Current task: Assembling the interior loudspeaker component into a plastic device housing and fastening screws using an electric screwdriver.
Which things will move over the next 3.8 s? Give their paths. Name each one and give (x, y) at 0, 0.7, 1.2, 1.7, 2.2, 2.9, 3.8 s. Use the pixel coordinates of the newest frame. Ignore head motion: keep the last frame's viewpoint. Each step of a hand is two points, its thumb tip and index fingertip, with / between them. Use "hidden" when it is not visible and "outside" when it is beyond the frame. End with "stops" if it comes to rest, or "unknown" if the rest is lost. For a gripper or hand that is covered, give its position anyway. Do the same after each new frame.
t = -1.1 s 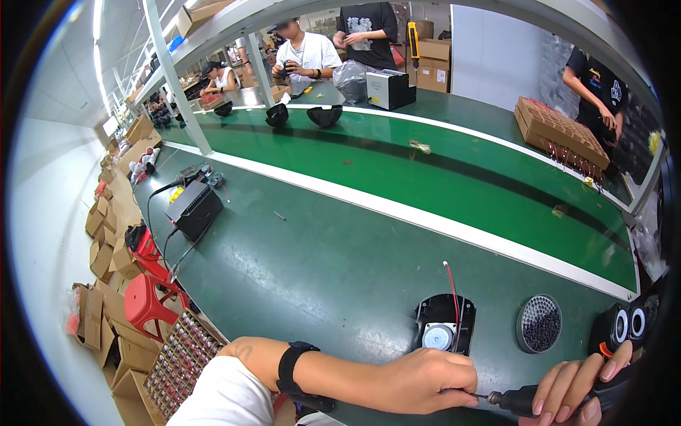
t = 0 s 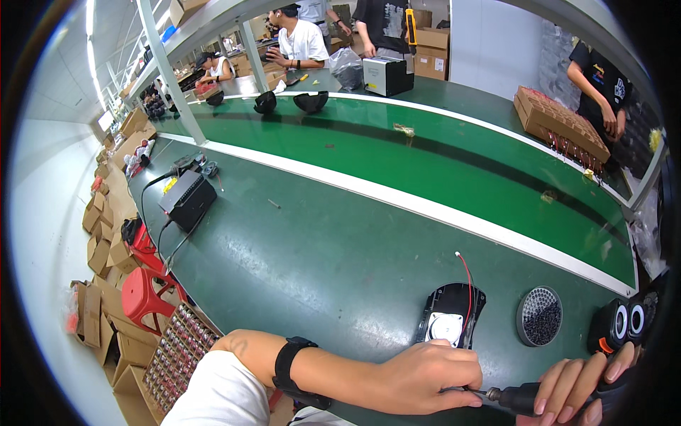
black plastic housing with loudspeaker: (450, 319) (449, 324) (462, 332) (466, 340) (469, 342) (472, 343) (475, 339)
black electric screwdriver: (564, 397) (583, 367) (583, 367) (555, 347) (544, 346) (528, 344) (522, 350)
small black screw: hidden (496, 361) (490, 360) (483, 345) hidden hidden hidden
left hand: (472, 402)/(465, 389) (440, 375)/(453, 308) (422, 369)/(464, 321) (422, 371)/(466, 330) (427, 364)/(466, 331) (432, 361)/(466, 332) (427, 368)/(466, 331)

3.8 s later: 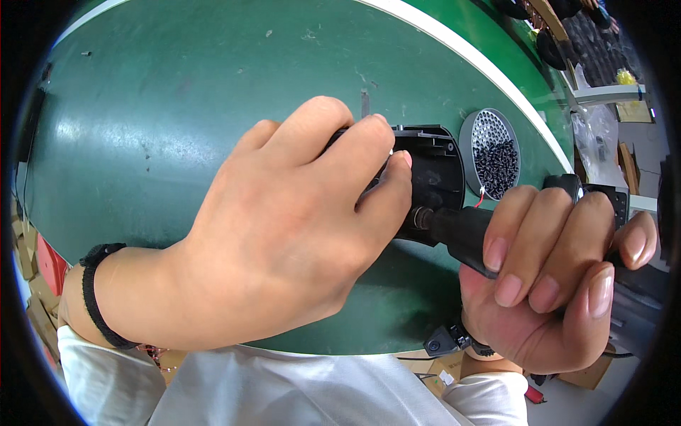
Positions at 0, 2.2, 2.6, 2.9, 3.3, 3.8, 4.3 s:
black plastic housing with loudspeaker: (399, 183) (357, 176) (350, 45) outside outside outside outside
black plastic housing with loudspeaker: (513, 6) (513, 6) (513, 6) (513, 6) (513, 6) outside outside
left hand: (321, 242)/(386, 171) (330, 226)/(306, 32) (304, 144)/(224, 15) (303, 140)/(263, 34) (317, 146)/(289, 45) (338, 142)/(309, 40) (336, 140)/(314, 41)
right hand: (604, 287)/(625, 250) (397, 255)/(417, 111) (370, 95)/(408, 12) outside outside outside outside

